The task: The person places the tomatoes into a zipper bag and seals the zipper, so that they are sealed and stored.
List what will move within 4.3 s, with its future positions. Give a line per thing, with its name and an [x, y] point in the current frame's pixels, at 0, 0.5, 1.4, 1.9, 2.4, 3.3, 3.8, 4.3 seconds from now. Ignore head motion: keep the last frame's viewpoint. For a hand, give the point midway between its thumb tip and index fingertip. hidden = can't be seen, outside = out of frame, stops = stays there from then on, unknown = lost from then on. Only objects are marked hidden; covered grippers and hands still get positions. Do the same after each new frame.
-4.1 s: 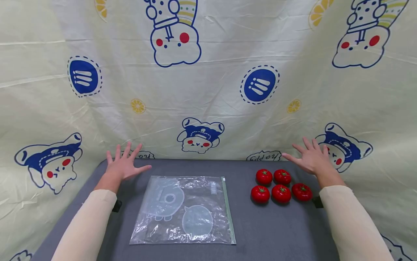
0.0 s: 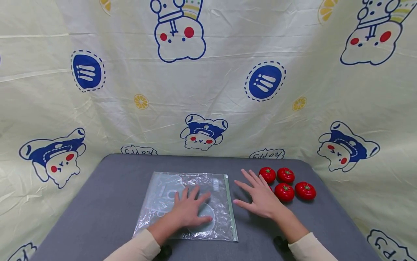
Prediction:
clear plastic zipper bag: [189, 205] [189, 205] [185, 203] [183, 202] stops
left hand: [219, 203] [216, 207] [210, 206] [210, 206] [210, 206] [213, 208] [219, 207] [224, 207]
right hand: [241, 190] [237, 190] [232, 192] [233, 196] [233, 201] [232, 204] stops

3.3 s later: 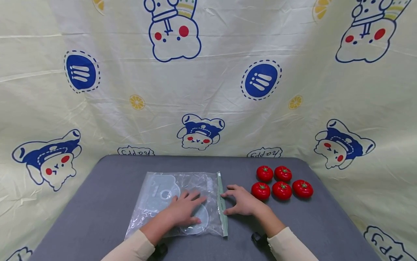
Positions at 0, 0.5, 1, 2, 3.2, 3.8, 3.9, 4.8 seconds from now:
left hand: [211, 208] [216, 207] [221, 206] [221, 198] [219, 202] [223, 205] stops

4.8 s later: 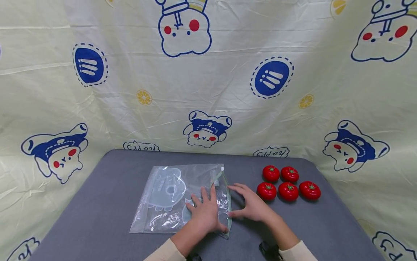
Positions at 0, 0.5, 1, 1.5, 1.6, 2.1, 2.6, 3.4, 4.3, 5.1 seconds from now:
right hand: [235, 198] [245, 198] [268, 191] [296, 182] [300, 180] [313, 177] [316, 180] stops

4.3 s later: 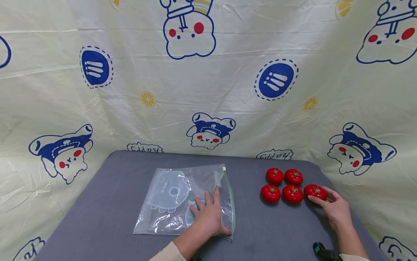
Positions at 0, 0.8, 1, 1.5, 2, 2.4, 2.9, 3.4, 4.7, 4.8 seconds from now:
red tomato: [315, 194] [314, 191] [310, 191] [296, 192] [283, 194] [270, 194] [256, 193] [246, 195] [230, 194] [229, 193]
right hand: [321, 188] [320, 185] [317, 185] [303, 187] [290, 190] [279, 190] [266, 191] [256, 192] [239, 191] [239, 191]

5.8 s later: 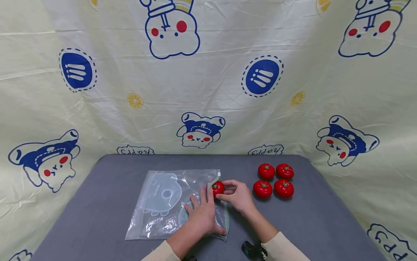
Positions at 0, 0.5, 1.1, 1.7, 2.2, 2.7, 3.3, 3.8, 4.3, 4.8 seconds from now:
right hand: [226, 188] [226, 187] [224, 187] [225, 187] [234, 186] [249, 186] [271, 183] [284, 181] [289, 180] [290, 181]

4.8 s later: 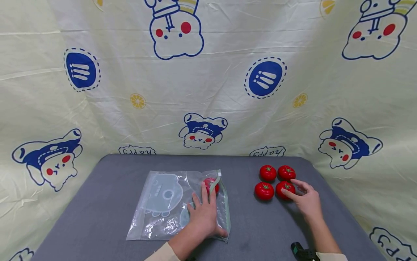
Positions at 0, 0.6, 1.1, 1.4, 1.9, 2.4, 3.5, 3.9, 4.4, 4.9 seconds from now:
red tomato: [285, 190] [285, 191] [286, 190] [286, 190] [286, 191] [287, 191] [284, 194] [277, 196] [268, 200] [259, 199]
right hand: [292, 183] [292, 185] [292, 186] [292, 187] [291, 188] [293, 188] [290, 191] [283, 193] [275, 194] [266, 195]

